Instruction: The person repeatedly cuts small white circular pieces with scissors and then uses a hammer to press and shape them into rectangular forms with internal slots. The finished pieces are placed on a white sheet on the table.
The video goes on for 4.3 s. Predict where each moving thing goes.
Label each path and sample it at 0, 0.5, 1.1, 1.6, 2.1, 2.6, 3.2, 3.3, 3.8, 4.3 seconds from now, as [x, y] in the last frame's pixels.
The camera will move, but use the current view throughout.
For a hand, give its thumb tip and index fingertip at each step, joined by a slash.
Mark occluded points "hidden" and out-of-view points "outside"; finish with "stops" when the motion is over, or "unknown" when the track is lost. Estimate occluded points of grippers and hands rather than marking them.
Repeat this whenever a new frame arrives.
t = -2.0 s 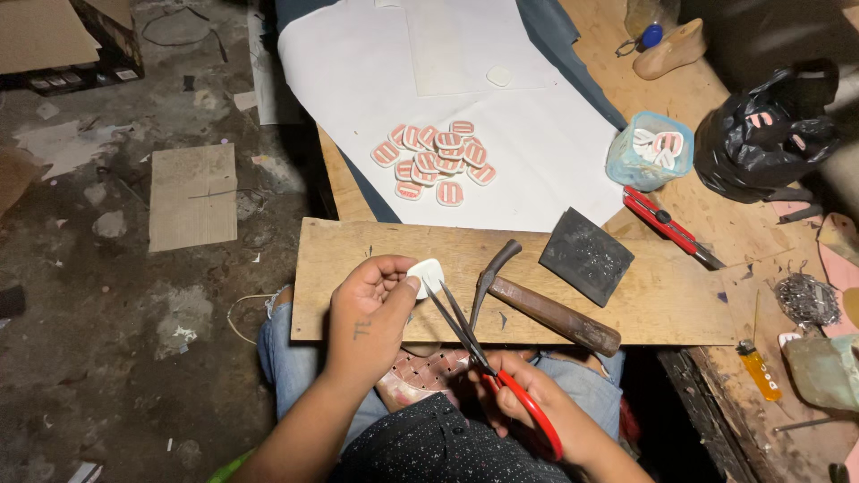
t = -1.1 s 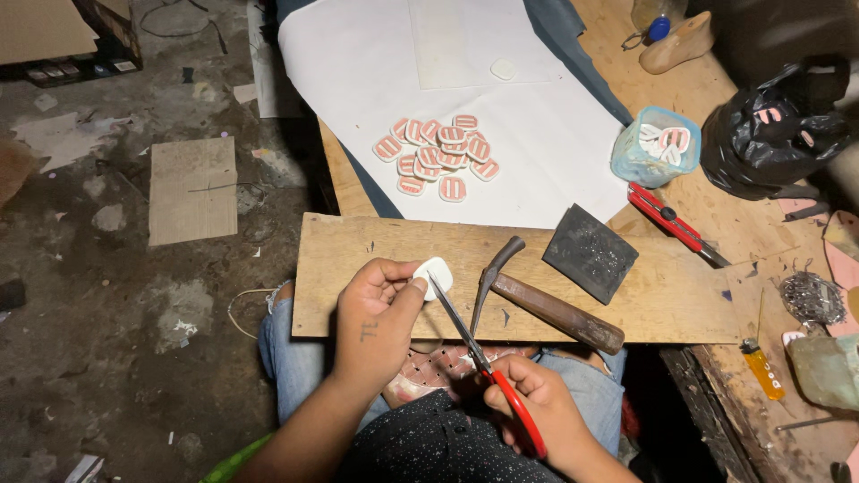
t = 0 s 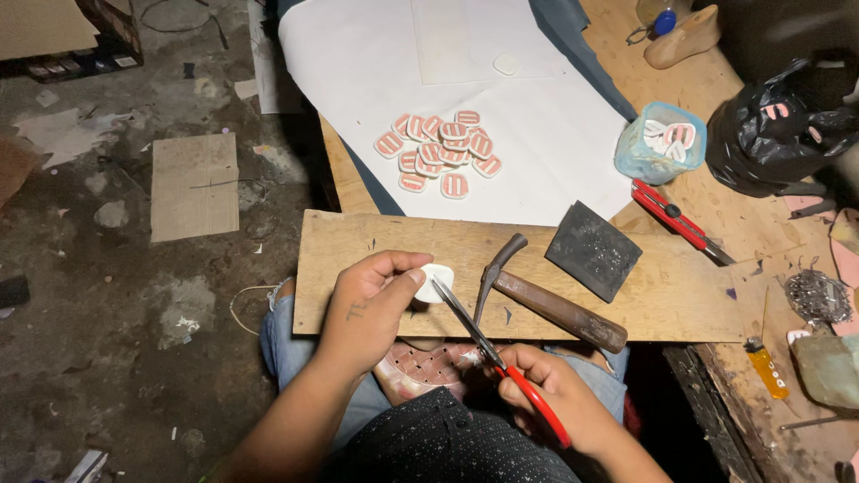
red-handled scissors: [499, 364] [500, 362] [485, 358] [483, 357] [483, 356] [488, 360] [499, 366] [496, 363] [491, 367] [497, 363]
left hand: [420, 275]/[433, 263] [416, 275]/[422, 252] [421, 281]/[420, 267] [416, 281]/[416, 270] [417, 283]/[418, 273] [415, 279]/[415, 257] [412, 269]/[425, 281] [410, 268]/[424, 278] [411, 275]/[419, 284] [418, 277]/[426, 274]
right hand: [502, 385]/[491, 374] [502, 391]/[491, 377] [478, 392]/[490, 366] [493, 384]/[484, 366] [493, 383]/[494, 365] [483, 399]/[490, 369] [502, 384]/[484, 381] [499, 388]/[488, 378] [496, 395]/[504, 395] [500, 386]/[486, 376]

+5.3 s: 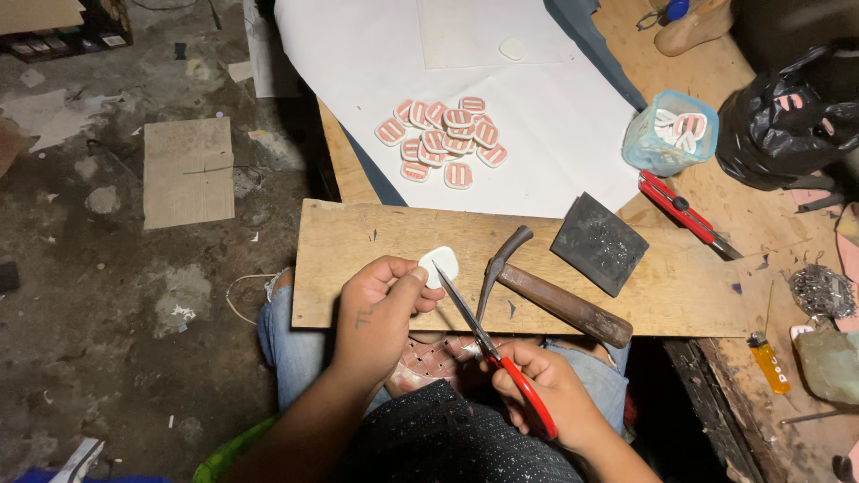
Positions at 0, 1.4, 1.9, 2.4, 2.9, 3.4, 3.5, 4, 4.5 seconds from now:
red-handled scissors: [494, 354] [498, 357] [490, 351] [481, 351] [484, 349] [491, 361] [491, 361] [488, 359] [596, 233]
left hand: [420, 272]/[429, 275] [417, 274]/[421, 265] [420, 274]/[423, 258] [426, 277]/[422, 269] [408, 264]/[422, 266] [406, 265]/[421, 266] [407, 264]/[422, 270] [406, 261]/[416, 268] [426, 286]/[419, 260]
right hand: [495, 374]/[487, 371] [499, 385]/[495, 376] [490, 385]/[501, 360] [492, 384]/[491, 357] [482, 389]/[494, 354] [491, 388]/[483, 371] [491, 390]/[486, 372] [486, 389]/[491, 382] [604, 258]/[625, 235]

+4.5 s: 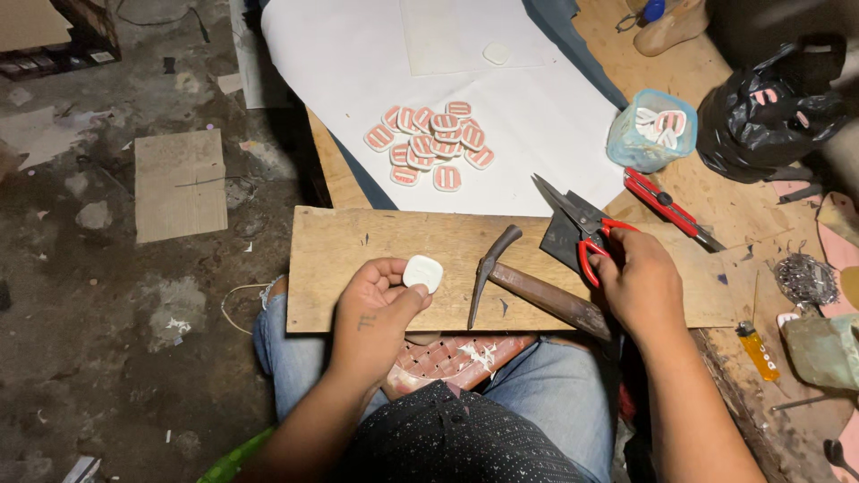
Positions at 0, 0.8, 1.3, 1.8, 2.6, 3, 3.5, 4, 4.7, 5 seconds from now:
wooden-handled hammer: [538, 293] [564, 325] [529, 347] [542, 351] [544, 362] [547, 334] [552, 345] [527, 368] [528, 354] [549, 281]
small white and pink buckle piece: [423, 274] [437, 280] [447, 287] [463, 323] [451, 313] [470, 318] [464, 325] [462, 312] [454, 297] [445, 270]
left hand: [421, 289]/[413, 263] [423, 290]/[421, 277] [437, 309]/[441, 299] [445, 321]/[448, 311] [430, 329]/[437, 304] [452, 336]/[451, 313] [451, 328]/[459, 311] [449, 327]/[449, 321] [436, 305]/[439, 304] [440, 300]/[445, 289]
right hand: [595, 255]/[614, 231] [533, 340]/[533, 303] [488, 364]/[472, 324] [490, 366]/[494, 334] [493, 370]/[505, 350] [499, 342]/[502, 321] [500, 340]/[511, 320] [481, 377]/[483, 344] [484, 358]/[497, 341] [531, 303]/[540, 276]

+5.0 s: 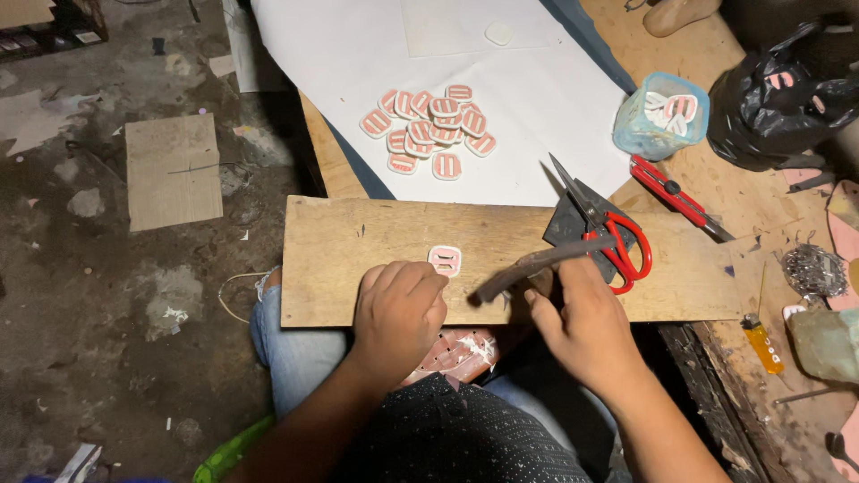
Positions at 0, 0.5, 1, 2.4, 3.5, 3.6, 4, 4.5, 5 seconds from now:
wooden-handled hammer: [550, 272] [507, 267] [501, 282] [513, 257] [540, 356] [537, 360] [532, 373] [534, 366] [524, 369]
small white and pink buckle piece: [444, 260] [444, 260] [446, 259] [448, 259] [442, 290] [446, 294] [455, 309] [450, 302] [456, 314]
left hand: [439, 292]/[444, 280] [432, 280]/[435, 273] [427, 280]/[432, 265] [449, 280]/[439, 264] [432, 303]/[440, 285] [437, 305]/[442, 283] [441, 317]/[453, 300] [431, 307]/[440, 294] [438, 319]/[450, 309]
right hand: [532, 294]/[541, 267] [479, 283]/[484, 250] [473, 301]/[469, 265] [489, 269]/[490, 243] [495, 354]/[507, 313] [491, 360]/[501, 321] [487, 375]/[479, 333] [489, 371]/[491, 324] [477, 373]/[479, 330]

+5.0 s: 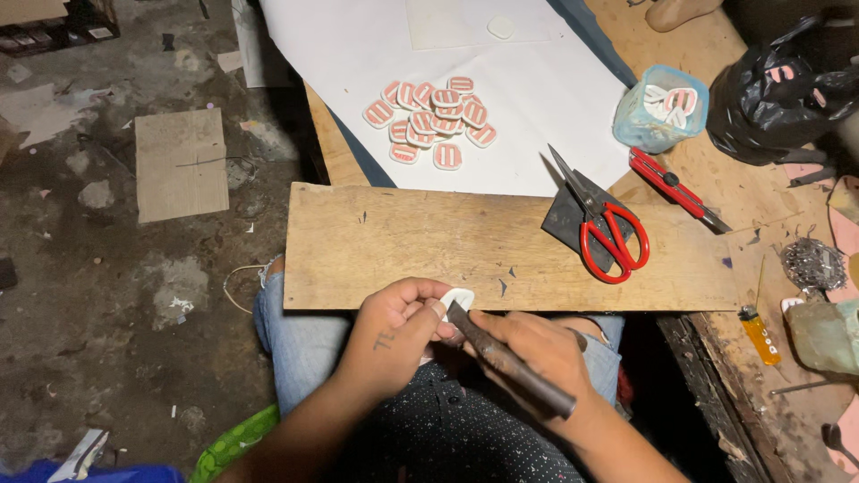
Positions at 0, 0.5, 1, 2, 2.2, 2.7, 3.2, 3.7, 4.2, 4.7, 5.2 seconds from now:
wooden-handled hammer: [521, 356] [534, 344] [530, 335] [517, 340] [516, 343] [504, 253] [476, 262] [472, 251] [443, 240] [426, 271] [434, 294]
small white and pink buckle piece: [456, 303] [455, 300] [449, 310] [459, 309] [444, 276] [441, 261] [443, 259] [442, 262] [441, 259] [448, 250] [461, 247]
left hand: [438, 308]/[450, 299] [438, 309]/[454, 286] [447, 317]/[455, 300] [440, 320]/[463, 303] [430, 287]/[433, 265] [428, 298]/[435, 274] [438, 289]/[440, 273] [441, 288]/[440, 277] [440, 288]/[439, 277] [454, 284]/[449, 278] [462, 276]/[454, 270]
right hand: [475, 359]/[477, 317] [481, 350]/[488, 314] [482, 343]/[486, 314] [474, 349]/[470, 311] [465, 355]/[488, 341] [492, 284]/[496, 249] [491, 303]/[482, 273] [499, 292]/[492, 253] [474, 290]/[468, 261] [484, 270]/[484, 245] [492, 264]/[495, 223]

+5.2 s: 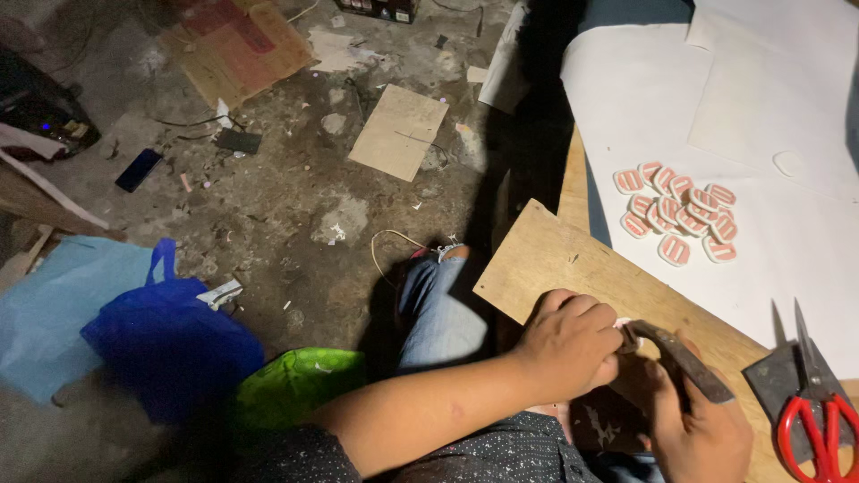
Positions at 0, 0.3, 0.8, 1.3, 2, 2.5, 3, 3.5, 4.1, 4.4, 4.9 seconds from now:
red-handled scissors: [817, 396] [817, 396] [817, 396] [817, 396] [817, 396] [817, 396] [786, 388] [719, 426] [625, 429] [619, 427] [604, 424]
wooden-handled hammer: [679, 368] [689, 375] [726, 406] outside stops
small white and pink buckle piece: [627, 334] [633, 335] [634, 330] [688, 372] hidden hidden hidden hidden hidden hidden hidden
small white and pink buckle piece: [674, 250] [674, 250] [674, 250] [674, 250] [674, 250] [638, 307] [618, 338] [621, 305] [623, 306] [623, 312] [621, 313]
left hand: [612, 359]/[607, 349] [627, 361]/[625, 341] [619, 327]/[629, 314] [625, 343]/[627, 326] [611, 306]/[604, 303] [615, 298]/[622, 275] [592, 334]/[596, 312] [595, 302]/[597, 287] [595, 305]/[601, 290] [595, 308]/[601, 295] [595, 311]/[598, 297]
right hand: [651, 368]/[679, 334] [680, 397]/[696, 363] [660, 398]/[674, 366] [699, 387]/[697, 370] [656, 272]/[668, 261] [636, 325]/[647, 311] [770, 424]/[812, 411] [674, 454]/[700, 417] [605, 453]/[582, 428] [598, 448]/[577, 428] [585, 440]/[568, 433]

